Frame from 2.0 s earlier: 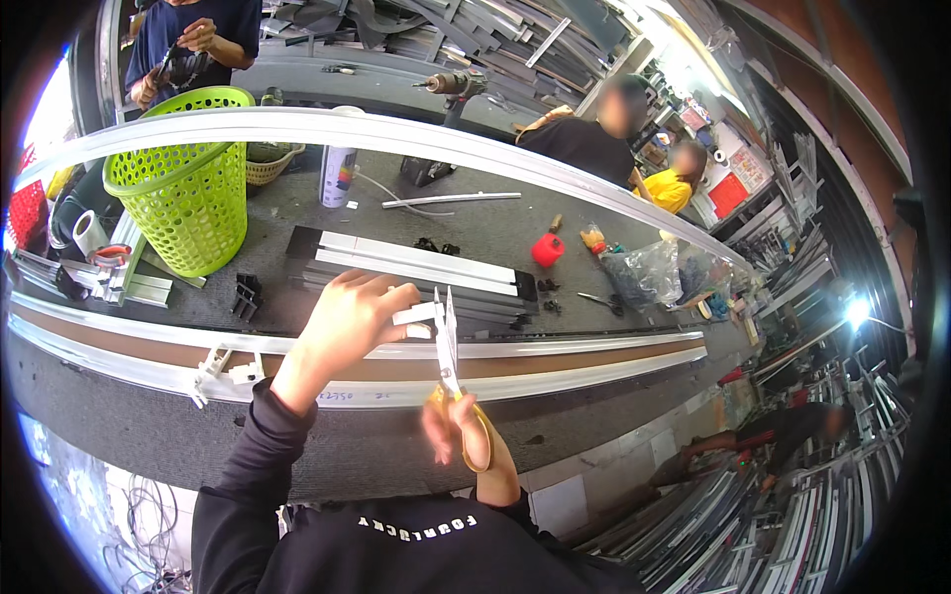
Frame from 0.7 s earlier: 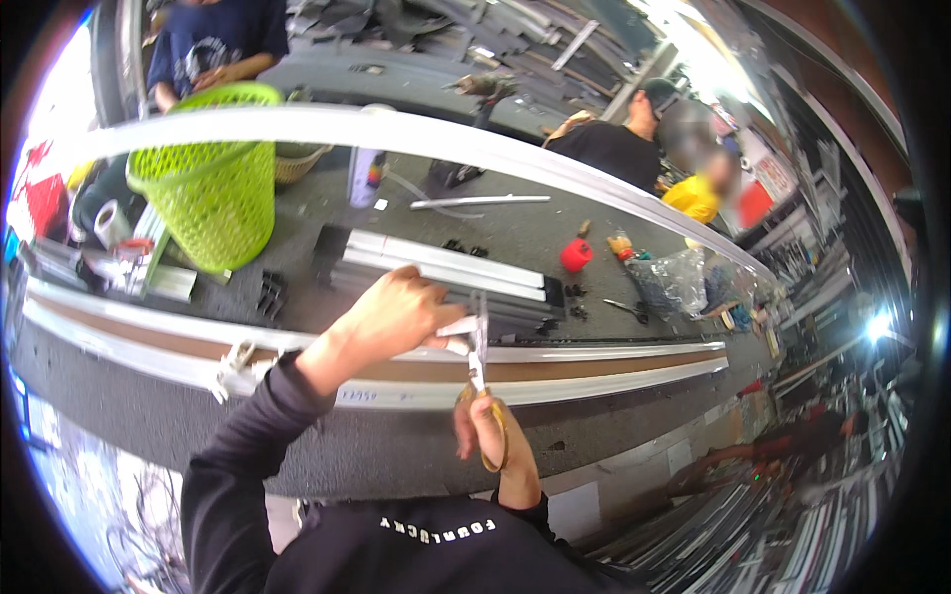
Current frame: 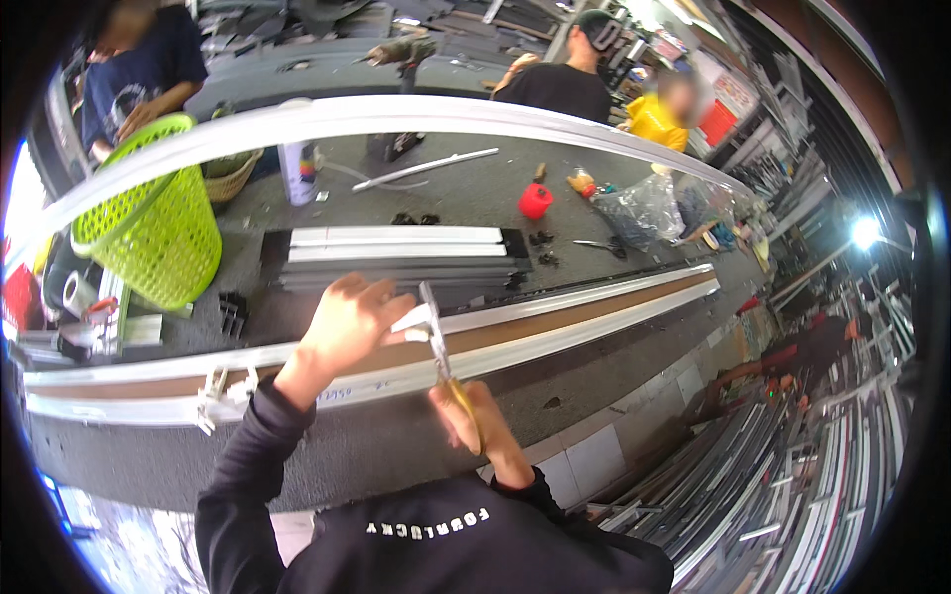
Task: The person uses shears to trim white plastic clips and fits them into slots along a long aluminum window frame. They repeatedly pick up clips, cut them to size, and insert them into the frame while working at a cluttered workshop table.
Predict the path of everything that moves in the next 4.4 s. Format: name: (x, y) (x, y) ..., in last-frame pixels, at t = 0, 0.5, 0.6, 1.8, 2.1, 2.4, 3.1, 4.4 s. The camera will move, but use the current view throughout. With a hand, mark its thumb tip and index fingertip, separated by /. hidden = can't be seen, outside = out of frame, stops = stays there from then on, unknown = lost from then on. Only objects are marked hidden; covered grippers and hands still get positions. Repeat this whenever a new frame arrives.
yellow-handled shears: (447, 376) (728, 323) (770, 330) (509, 376) (450, 381) (348, 437) (281, 446) (319, 437)
white plastic clip: (412, 318) (603, 324) (588, 322) (425, 337) stops
white plastic clip: (242, 386) (242, 386) (242, 386) (242, 386) (242, 365) (212, 370) (226, 373) (249, 366)
white plastic clip: (215, 380) hidden hidden hidden hidden (203, 436) hidden hidden
left hand: (408, 334)/(402, 306) (589, 346)/(590, 305) (570, 339)/(576, 308) (261, 386)/(263, 348) (267, 388)/(278, 376) (253, 398)/(229, 380) (248, 403)/(230, 390) (248, 371)/(260, 349)
right hand: (433, 385)/(448, 426) (744, 340)/(703, 364) (789, 335)/(759, 358) (537, 367)/(503, 419) (474, 378)/(445, 432) (367, 455)/(343, 494) (264, 468)/(296, 506) (292, 441)/(314, 488)

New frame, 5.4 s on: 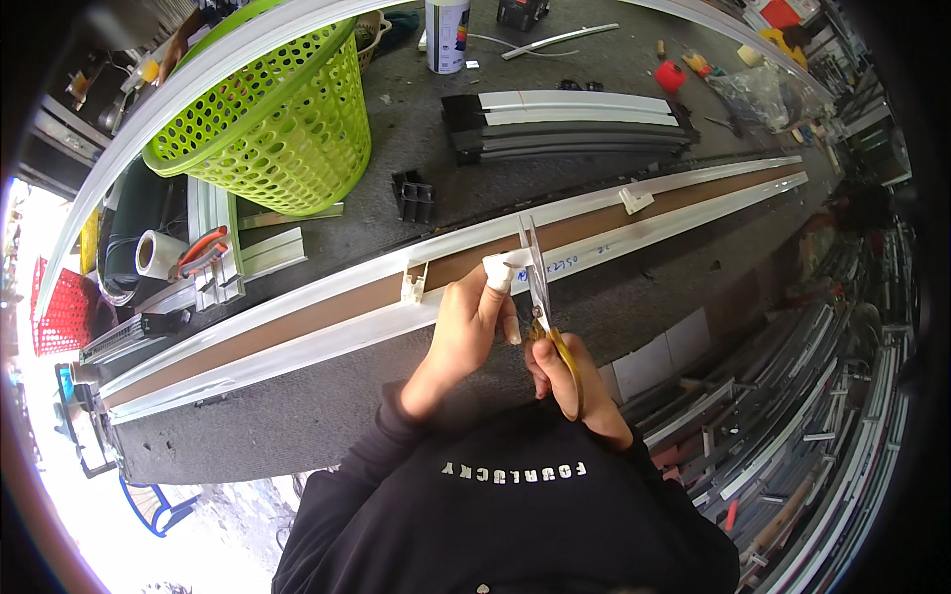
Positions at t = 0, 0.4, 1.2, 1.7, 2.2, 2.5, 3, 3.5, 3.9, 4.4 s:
yellow-handled shears: (544, 322) (538, 324) (574, 324) (543, 395) (552, 402) (585, 362) (540, 374) (553, 363) (556, 365) (577, 340)
white plastic clip: (514, 260) (509, 256) (490, 255) stops
white plastic clip: hidden hidden (457, 349) (494, 372) (497, 372) (491, 339) (507, 322) (527, 314) (531, 314) (510, 324)
left hand: (504, 265)/(514, 288) (494, 260)/(496, 292) (476, 360)/(433, 357) (505, 379)/(481, 364) (507, 377)/(480, 363) (510, 342)/(481, 335) (491, 325)/(492, 298) (518, 334)/(511, 310) (512, 332)/(513, 310) (513, 340)/(499, 301)
right hand: (532, 337)/(536, 376) (511, 330)/(527, 358) (552, 332)/(560, 377) (542, 417)/(570, 427) (538, 424)/(560, 434) (578, 383)/(587, 410) (536, 387)/(544, 417) (547, 378)/(552, 408) (537, 378)/(553, 397) (560, 347)/(568, 385)

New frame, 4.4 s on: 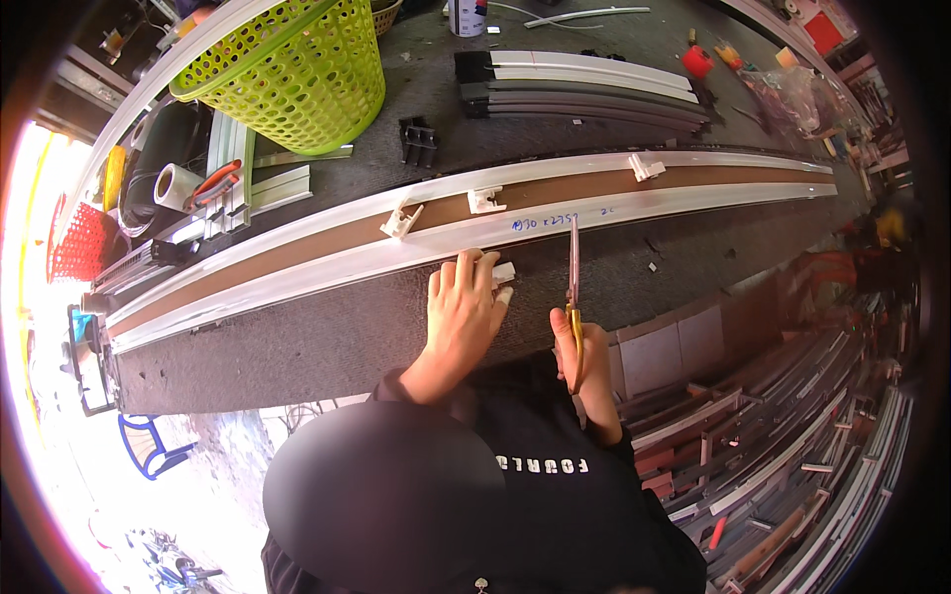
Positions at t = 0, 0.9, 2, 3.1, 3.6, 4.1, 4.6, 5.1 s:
yellow-handled shears: (574, 306) (538, 330) (536, 330) (558, 308) (544, 190) (560, 197) stops
white plastic clip: (646, 168) (646, 168) (646, 168) (646, 168) (646, 168) (637, 174) (450, 207) (509, 164)
white plastic clip: (486, 200) (486, 200) (486, 200) (486, 200) (486, 200) (486, 200) (458, 202) (506, 169)
white plastic clip: (400, 221) (483, 272) (463, 257) (485, 272) (493, 281) (491, 270) (411, 252) (431, 251)
left hand: (506, 295)/(493, 251) (477, 270)/(490, 283) (461, 271)/(467, 236) (485, 279)/(477, 250) (482, 271)/(492, 262) (473, 292)/(499, 278) (389, 238)/(398, 226) (438, 246)/(440, 233)
right hand: (554, 309)/(560, 354) (534, 351)/(551, 378) (535, 349)/(542, 384) (523, 323)/(549, 355) (550, 205)/(586, 168) (624, 171)/(638, 165) (448, 218)/(449, 196) (502, 170)/(497, 152)

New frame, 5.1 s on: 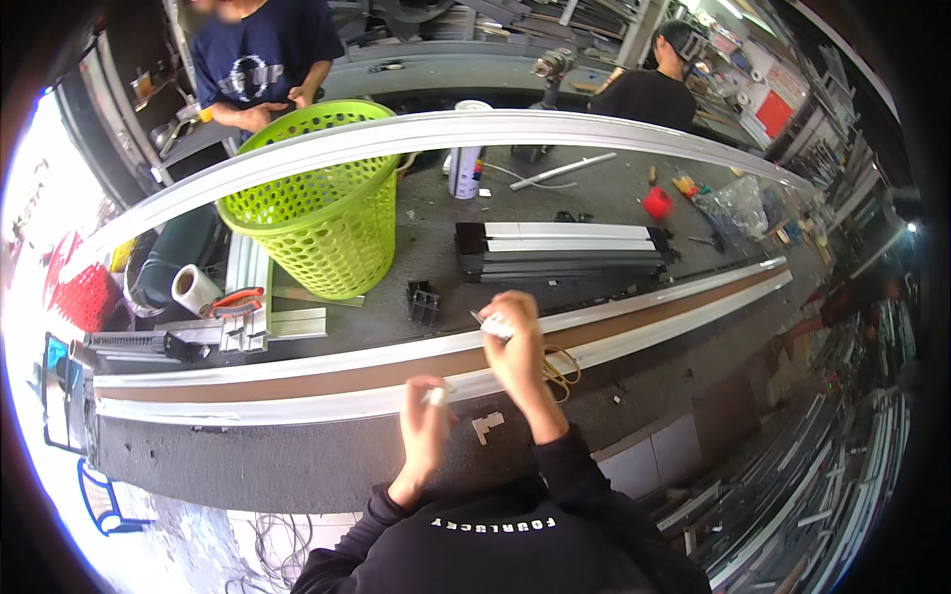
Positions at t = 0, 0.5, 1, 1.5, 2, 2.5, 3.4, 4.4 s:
yellow-handled shears: (554, 368) (554, 368) (554, 368) (554, 368) (554, 368) (554, 368) (534, 352) (622, 419)
white plastic clip: (498, 325) (507, 300) stops
white plastic clip: (495, 330) (512, 313) stops
white plastic clip: (487, 426) (487, 426) (487, 426) (487, 426) (487, 426) (478, 424) (460, 419) hidden
left hand: (438, 392)/(440, 382) (506, 445)/(508, 430) (497, 427)/(508, 390) (547, 416)/(524, 338) (459, 418)/(444, 371) (452, 429)/(467, 400) (419, 409)/(420, 393) (722, 403)/(711, 389)
right hand: (491, 329)/(489, 315) (502, 320)/(523, 281) (570, 415)/(628, 345) (575, 433)/(663, 337) (488, 416)/(492, 392) (474, 440)/(476, 414) (523, 388)/(529, 370) (612, 439)/(603, 423)

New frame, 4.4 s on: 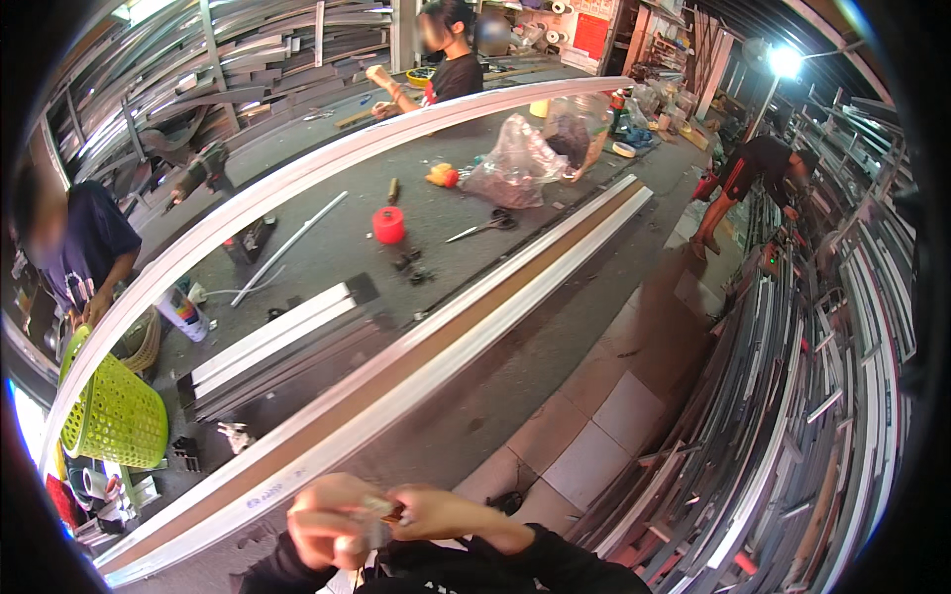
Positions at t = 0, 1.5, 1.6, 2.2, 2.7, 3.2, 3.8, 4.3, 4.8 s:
yellow-handled shears: (389, 512) (540, 217) stops
long aluminum frame with brown mesh: (394, 389) (394, 389) (394, 389) (394, 389) (394, 389) (394, 389) (394, 389) (394, 389) (594, 204)
white plastic clip: hidden (640, 204) (642, 203) (634, 180) (643, 197) (644, 192) (647, 187) (648, 194) (646, 182)
left hand: (368, 541)/(342, 525) (632, 206)/(636, 191) (638, 201)/(638, 183) (637, 223)/(622, 190) (635, 226)/(628, 192) (640, 223)/(629, 194) (635, 220)/(629, 187) (630, 216)/(623, 181) (617, 206)/(615, 187)
right hand: (391, 534)/(389, 513) (634, 204)/(633, 218) (638, 204)/(635, 215) (637, 177)/(627, 183) (642, 193)/(640, 201) (642, 186)/(639, 192) (646, 180)/(642, 187) (646, 187)/(640, 194) (645, 174)/(639, 183)

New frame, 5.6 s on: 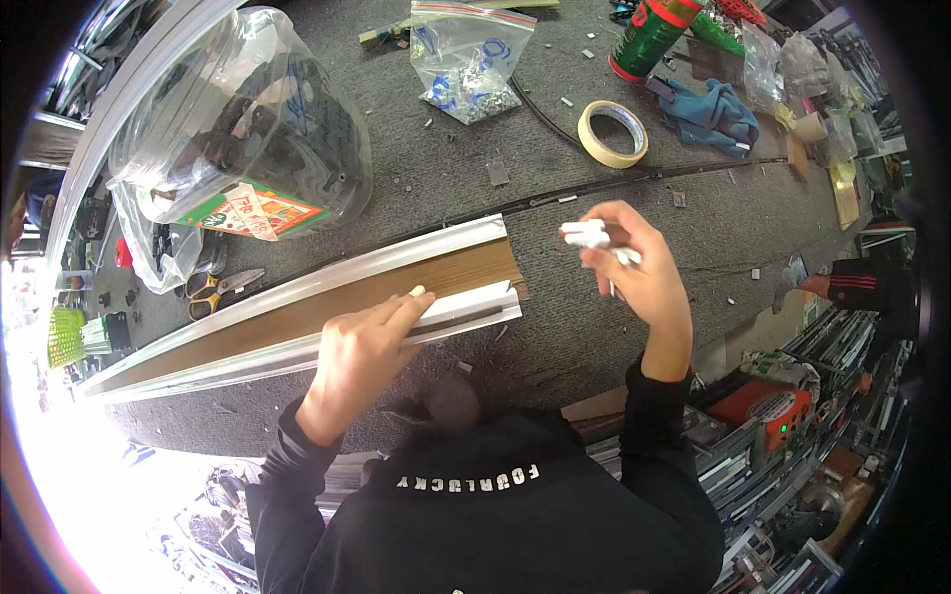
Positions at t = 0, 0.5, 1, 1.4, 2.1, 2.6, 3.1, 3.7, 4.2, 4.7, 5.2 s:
yellow-handled shears: (217, 291) (217, 291) (217, 291) (217, 291) (217, 291) (217, 291) (217, 291) (217, 291) (217, 291) (237, 268) (334, 453)
long aluminum frame with brown mesh: (305, 319) (304, 320) (297, 315) (294, 318) (293, 322) (302, 321) (305, 319) (294, 322) (203, 365) stops
white plastic clip: (621, 257) (562, 203) stops
white plastic clip: (585, 233) (583, 245) (543, 313) (543, 263) (529, 274) (529, 282) (521, 296) (518, 273) (514, 284) stops
left hand: (412, 346)/(428, 294) (411, 339)/(425, 287) (413, 333)/(422, 284) (414, 332)/(416, 284) (408, 335)/(415, 282) (418, 344)/(430, 292) (424, 343)/(429, 292) (428, 313)/(437, 279) (487, 305)/(491, 261) (490, 286)/(496, 254) (450, 301)/(469, 264)
right hand: (571, 255)/(576, 226) (583, 258)/(587, 212) (554, 329)/(541, 291) (554, 285)/(526, 252) (540, 283)/(519, 254) (547, 283)/(522, 258) (528, 307)/(501, 276) (550, 290)/(531, 252) (269, 340)/(259, 329) (205, 293)/(208, 290) (388, 522)/(384, 514)

